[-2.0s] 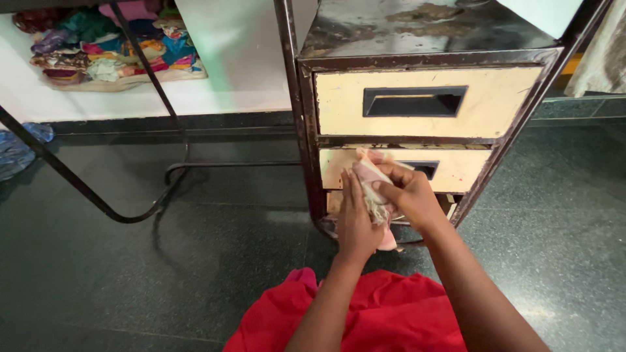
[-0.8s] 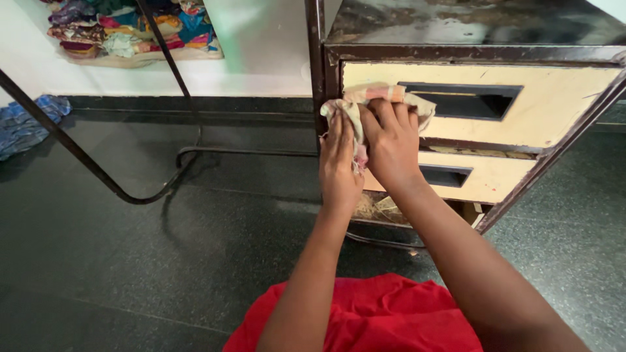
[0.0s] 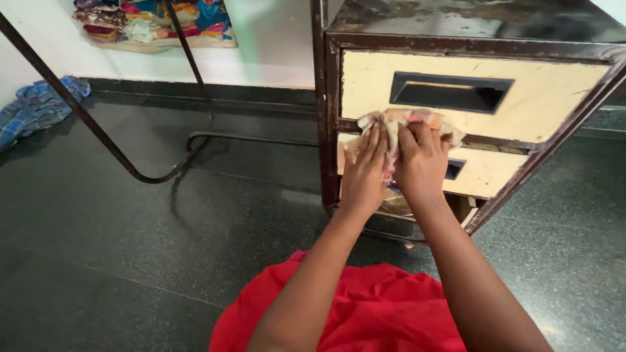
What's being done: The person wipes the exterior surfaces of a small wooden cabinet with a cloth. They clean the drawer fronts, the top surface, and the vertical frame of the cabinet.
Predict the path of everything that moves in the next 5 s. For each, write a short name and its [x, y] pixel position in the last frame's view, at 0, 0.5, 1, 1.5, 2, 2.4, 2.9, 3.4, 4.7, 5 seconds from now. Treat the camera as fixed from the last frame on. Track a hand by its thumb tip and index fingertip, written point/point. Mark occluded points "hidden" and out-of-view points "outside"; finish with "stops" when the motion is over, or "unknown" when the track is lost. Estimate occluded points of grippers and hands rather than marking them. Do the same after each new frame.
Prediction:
pink and beige checked cloth: [401, 134] [450, 139] [520, 148] [485, 144] [416, 131] [361, 124] [386, 135] [463, 147] [526, 78] [450, 70]
left hand: [386, 169]/[383, 127] [424, 173]/[431, 130] [483, 192]/[501, 145] [447, 188]/[459, 137] [392, 171]/[393, 122] [348, 169]/[337, 123] [374, 184]/[369, 133] [440, 192]/[442, 140] [501, 207]/[478, 137] [461, 202]/[436, 141]
right hand: [402, 147]/[400, 127] [444, 149]/[449, 132] [501, 155]/[517, 148] [480, 152]/[487, 133] [417, 134]/[419, 119] [361, 136]/[355, 113] [397, 148]/[387, 127] [467, 158]/[468, 138] [493, 82]/[511, 68] [421, 90]/[423, 56]

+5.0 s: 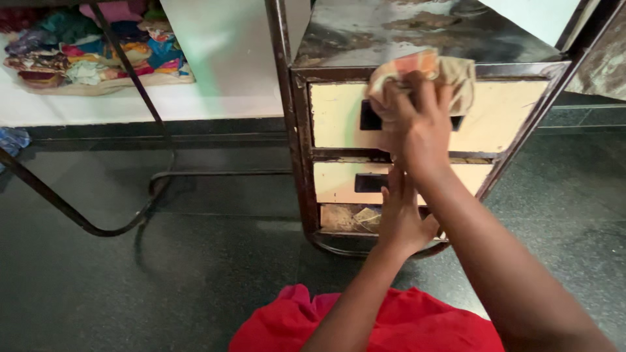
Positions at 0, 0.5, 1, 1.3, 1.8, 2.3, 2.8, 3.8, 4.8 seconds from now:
pink and beige checked cloth: [416, 93] [332, 99] [358, 100] [410, 100] [483, 112] [494, 117] [481, 152] [452, 187] [448, 188]
left hand: [444, 213]/[411, 158] [414, 200]/[381, 161] [415, 207]/[384, 160] [435, 211]/[396, 161] [458, 221]/[426, 166] [460, 225]/[434, 170] [465, 228]/[442, 172] [442, 243]/[441, 192] [446, 235]/[447, 193]
right hand: [393, 114]/[391, 83] [320, 118]/[294, 102] [342, 120]/[324, 92] [394, 108]/[387, 84] [511, 109]/[510, 78] [525, 105]/[540, 74] [496, 152]/[511, 128] [448, 196]/[468, 179] [453, 198]/[465, 179]

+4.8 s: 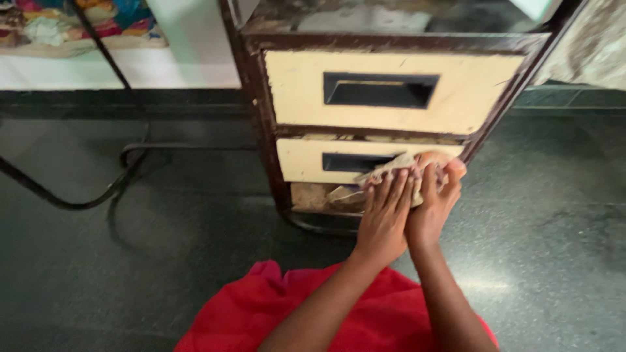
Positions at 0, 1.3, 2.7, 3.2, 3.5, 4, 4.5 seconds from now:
pink and beige checked cloth: [411, 173] [280, 162] [370, 201] [420, 184] [411, 166] [340, 153] [285, 163]
left hand: [406, 221]/[408, 179] [315, 194]/[277, 162] [384, 233]/[375, 207] [420, 243]/[404, 196] [420, 238]/[397, 183] [339, 208]/[328, 176] [316, 205]/[279, 180]
right hand: [417, 182]/[429, 164] [286, 179]/[278, 154] [375, 204]/[370, 189] [440, 190]/[442, 171] [423, 172]/[426, 153] [343, 169]/[339, 149] [280, 179]/[280, 159]

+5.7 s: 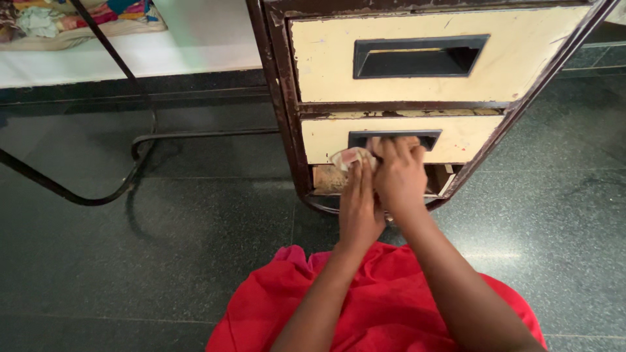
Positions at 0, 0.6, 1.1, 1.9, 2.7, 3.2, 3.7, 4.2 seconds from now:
pink and beige checked cloth: [367, 156] [388, 155] [416, 174] [471, 128] [439, 169] [485, 135] [525, 33] [486, 90]
left hand: [377, 197]/[363, 160] [391, 199]/[389, 155] [413, 214]/[410, 170] [456, 169]/[476, 120] [441, 195]/[450, 157] [456, 177]/[452, 127] [501, 83]/[529, 28] [468, 132]/[489, 91]
right hand: [371, 158]/[382, 146] [402, 160]/[405, 137] [434, 186]/[429, 162] [494, 137]/[504, 114] [458, 171]/[457, 163] [526, 142]/[539, 117] [528, 69]/[551, 30] [490, 119]/[507, 90]

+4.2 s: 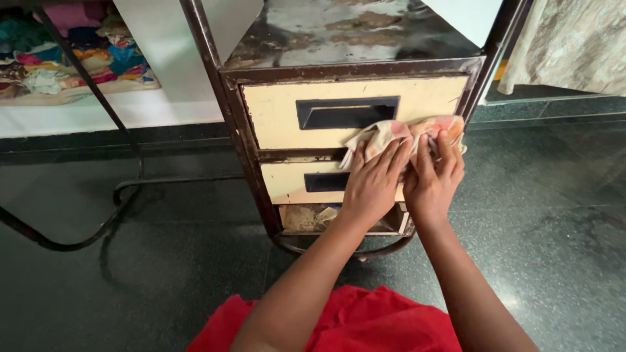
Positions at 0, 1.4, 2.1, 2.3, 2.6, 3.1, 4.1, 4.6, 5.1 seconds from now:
pink and beige checked cloth: [406, 137] [291, 157] [257, 124] [238, 102] [241, 108] [315, 101] [276, 96] [290, 95] [400, 78]
left hand: [397, 171]/[406, 138] [284, 194]/[273, 158] [284, 195]/[245, 162] [280, 196]/[241, 160] [278, 198]/[239, 160] [288, 205]/[256, 166] [293, 208]/[267, 167] [304, 216]/[281, 173] [373, 232]/[362, 179]
right hand: [415, 160]/[422, 137] [299, 172]/[300, 148] [254, 129]/[234, 102] [246, 99]/[227, 66] [253, 70]/[252, 47] [345, 54]/[342, 31] [287, 53]/[303, 48] [294, 44]/[298, 41] [430, 48]/[445, 41]

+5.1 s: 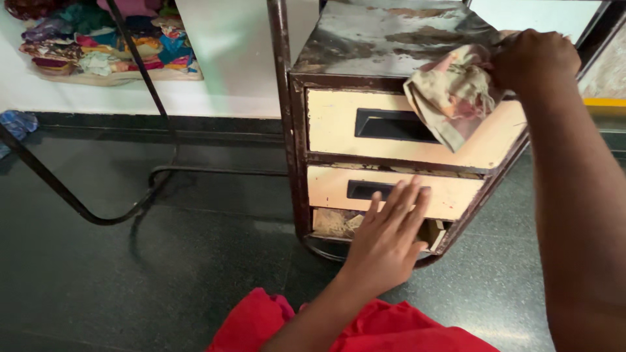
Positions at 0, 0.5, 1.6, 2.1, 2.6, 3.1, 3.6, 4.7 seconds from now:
pink and beige checked cloth: [458, 90] [459, 83] [315, 56] [379, 44] [444, 33] [332, 35] [331, 57] outside
left hand: [428, 246]/[426, 190] [459, 130]/[445, 75] [313, 76]/[312, 52] [352, 70]/[332, 52] [351, 65]/[329, 52] [343, 71]/[333, 70] [344, 74]/[329, 30] [350, 76]/[333, 43]
right hand: [496, 63]/[512, 57] [492, 53]/[503, 38] [335, 55]/[323, 44] [400, 49]/[408, 50] [439, 38]/[455, 29] [345, 47]/[344, 30] [356, 61]/[346, 52] outside

